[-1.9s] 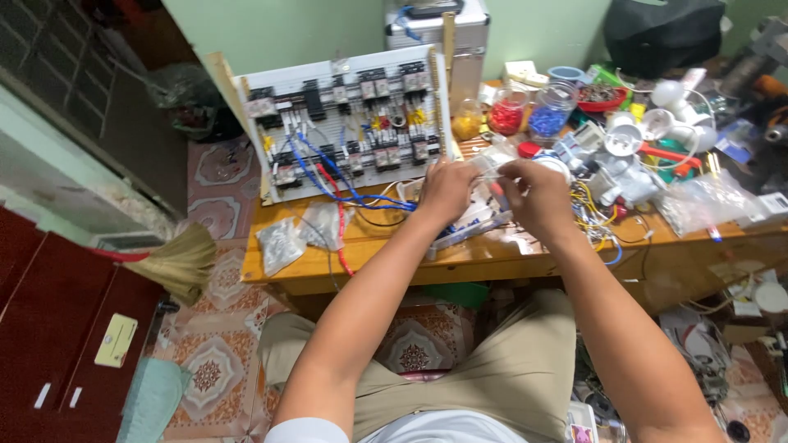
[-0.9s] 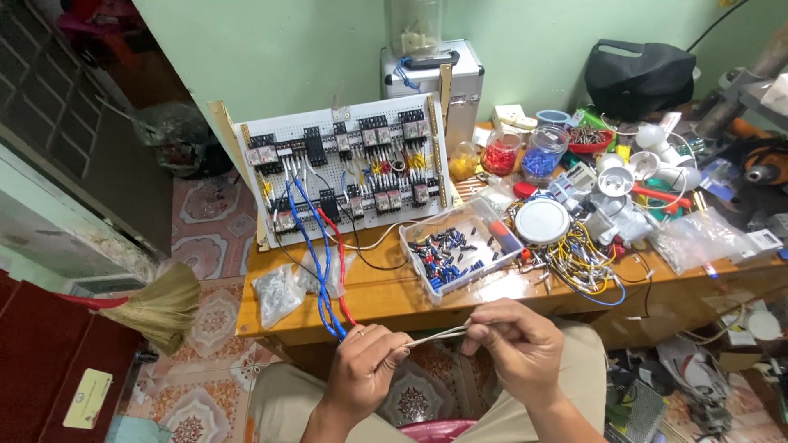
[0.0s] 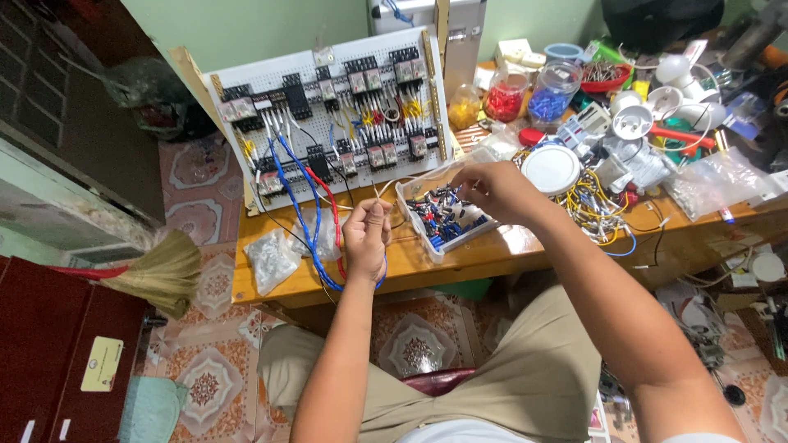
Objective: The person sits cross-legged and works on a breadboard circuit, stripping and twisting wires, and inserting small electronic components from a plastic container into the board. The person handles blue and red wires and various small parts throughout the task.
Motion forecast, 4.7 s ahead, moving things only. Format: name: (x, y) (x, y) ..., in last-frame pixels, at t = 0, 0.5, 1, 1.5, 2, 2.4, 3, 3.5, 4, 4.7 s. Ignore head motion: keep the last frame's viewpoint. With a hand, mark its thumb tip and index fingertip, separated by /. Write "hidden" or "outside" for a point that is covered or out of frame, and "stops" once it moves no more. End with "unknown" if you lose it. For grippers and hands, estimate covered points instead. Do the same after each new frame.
left hand: (377, 203)/(388, 205) (382, 204)/(391, 207) (396, 206)/(401, 205) (397, 206)/(403, 206) (395, 204)/(401, 204) (402, 208)/(405, 208) (397, 208)/(400, 202) (387, 205)/(392, 204) stops
right hand: (464, 194)/(455, 187) (452, 203)/(448, 197) (412, 210)/(401, 205) (411, 209)/(403, 206) (409, 207)/(405, 204) (405, 212)/(406, 210) (398, 212)/(403, 212) (440, 193)/(434, 188) (433, 207)/(428, 203) (436, 198)/(435, 200)

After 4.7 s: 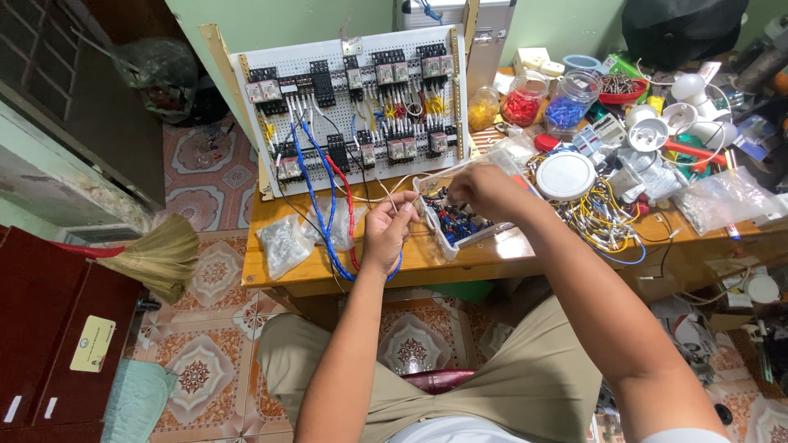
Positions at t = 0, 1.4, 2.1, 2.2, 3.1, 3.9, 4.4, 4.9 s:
blue-wrapped wire with white end: (331, 209) (332, 207) (336, 194) (337, 190) (333, 191) (331, 193) (333, 205) (331, 207)
blue-wrapped wire with white end: (318, 217) (317, 214) (318, 199) (317, 196) (316, 199) (314, 197) (319, 208) (318, 212)
left hand: (410, 205)/(415, 194) (414, 206)/(418, 194) (412, 204)/(422, 204) (413, 207)/(423, 208) (409, 207)/(420, 208) (404, 207)/(414, 208) (402, 214)/(410, 194) (406, 215)/(411, 196)
right hand: (455, 197)/(453, 199) (430, 187)/(423, 179) (472, 15)/outside outside outside outside (484, 184)/(478, 182) (477, 195)/(480, 192)

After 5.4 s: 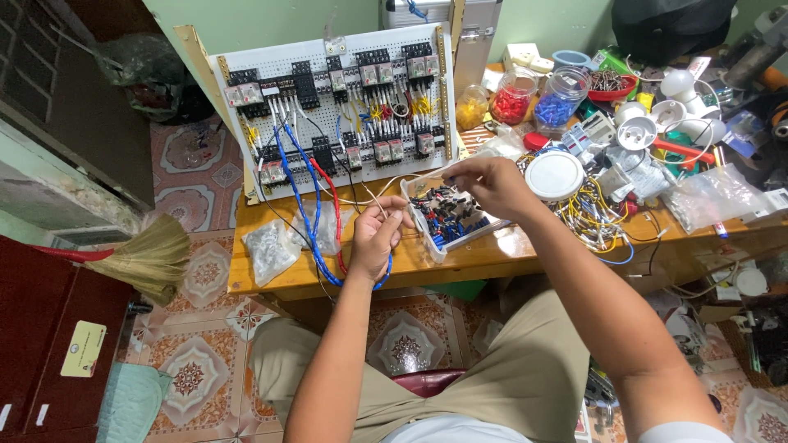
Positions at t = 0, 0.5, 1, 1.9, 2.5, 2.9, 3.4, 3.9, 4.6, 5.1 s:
right hand: (458, 182)/(446, 171) (435, 190)/(429, 179) (424, 200)/(421, 191) (463, 185)/(460, 176) (451, 209)/(451, 205) (435, 204)/(427, 197) (429, 202)/(421, 199) (424, 209)/(419, 205) (438, 226)/(438, 221) (421, 201)/(415, 190)

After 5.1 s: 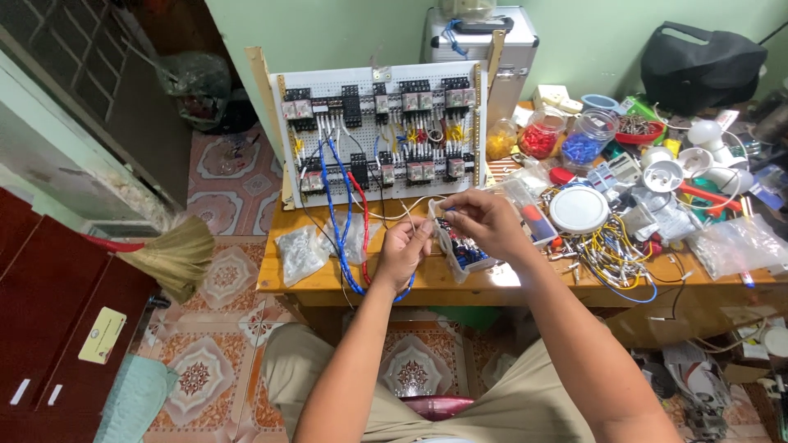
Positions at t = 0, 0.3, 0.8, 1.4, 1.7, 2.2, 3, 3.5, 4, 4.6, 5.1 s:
blue-wrapped wire with white end: (347, 215) (347, 214) (348, 222) (354, 242) (355, 256) (350, 249) (373, 249) (363, 257) (363, 256) (362, 257) (368, 255)
blue-wrapped wire with white end: (334, 221) (334, 220) (334, 221) (338, 240) (339, 249) (340, 279) (353, 248) stops
left hand: (429, 221)/(435, 224) (431, 223)/(436, 220) (448, 255)/(457, 257) (462, 333)/(459, 332) (448, 355)/(460, 358) (383, 323)/(415, 309) (467, 346)/(466, 349) (439, 357)/(457, 367) (454, 353)/(463, 350) (453, 358)/(450, 360) (472, 373)/(474, 377)
right hand: (447, 218)/(442, 207) (440, 217)/(436, 207) (460, 242)/(452, 236) (479, 330)/(471, 309) (514, 374)/(520, 371) (528, 347)/(540, 345) (494, 345)/(493, 341) (467, 333)/(465, 329) (460, 329)/(456, 313) (467, 336)/(464, 344) (466, 346)/(462, 355)

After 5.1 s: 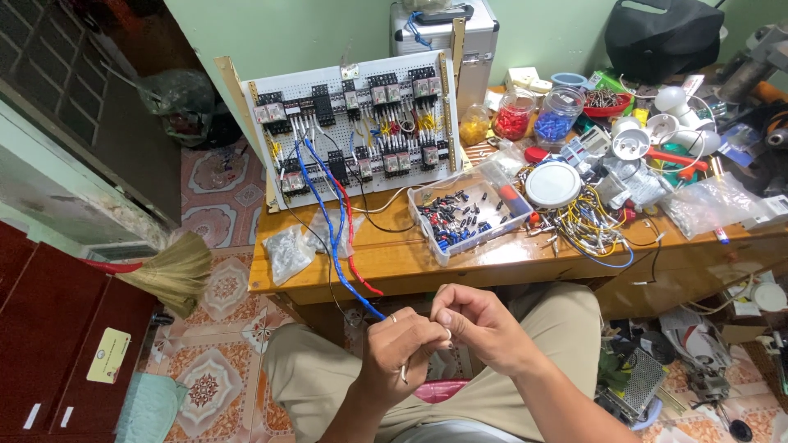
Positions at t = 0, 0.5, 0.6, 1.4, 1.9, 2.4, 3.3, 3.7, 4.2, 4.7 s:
blue-wrapped wire with white end: (339, 236) (335, 234) (334, 235) (329, 234) (333, 227) (340, 222) (336, 226) stops
left hand: (442, 336)/(447, 340) (398, 344)/(391, 292) (373, 364)/(373, 295) (349, 359)/(368, 344) (370, 347)/(386, 335) (381, 330)/(394, 322) (399, 298)/(402, 297) (416, 292)/(420, 283) stops
right hand: (440, 314)/(438, 324) (451, 318)/(451, 326) (445, 328)/(446, 335) (476, 284)/(470, 270) (486, 242)/(479, 239) (481, 231)/(472, 235) (457, 240)/(456, 237) (437, 265)/(432, 265) (436, 274)/(430, 278) (431, 276)/(425, 276)

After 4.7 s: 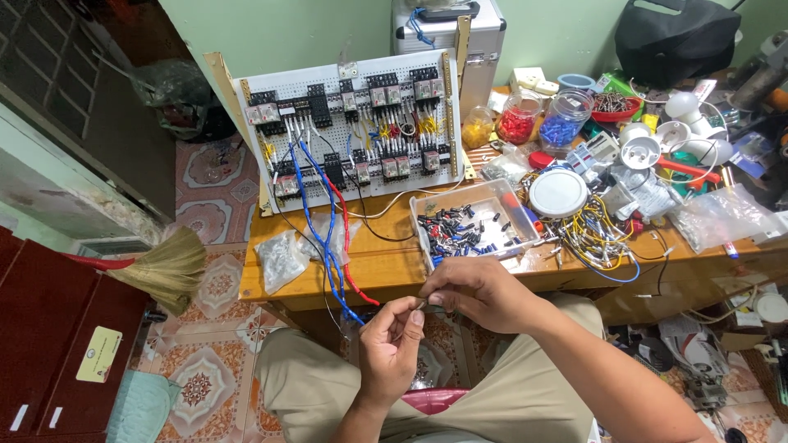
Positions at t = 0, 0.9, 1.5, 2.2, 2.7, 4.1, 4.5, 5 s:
left hand: (420, 315)/(421, 305) (384, 308)/(388, 300) (395, 306)/(399, 301) (407, 311)/(409, 305) (413, 319)/(408, 300) (406, 322)/(410, 318) (403, 322)/(406, 322) (415, 318)/(416, 322)
right hand: (432, 298)/(425, 297) (446, 248)/(444, 244) (440, 256)/(438, 250) (417, 291)/(414, 284) (413, 310)/(414, 309) (462, 238)/(454, 232) (468, 235)/(466, 236) (463, 240)/(462, 238)

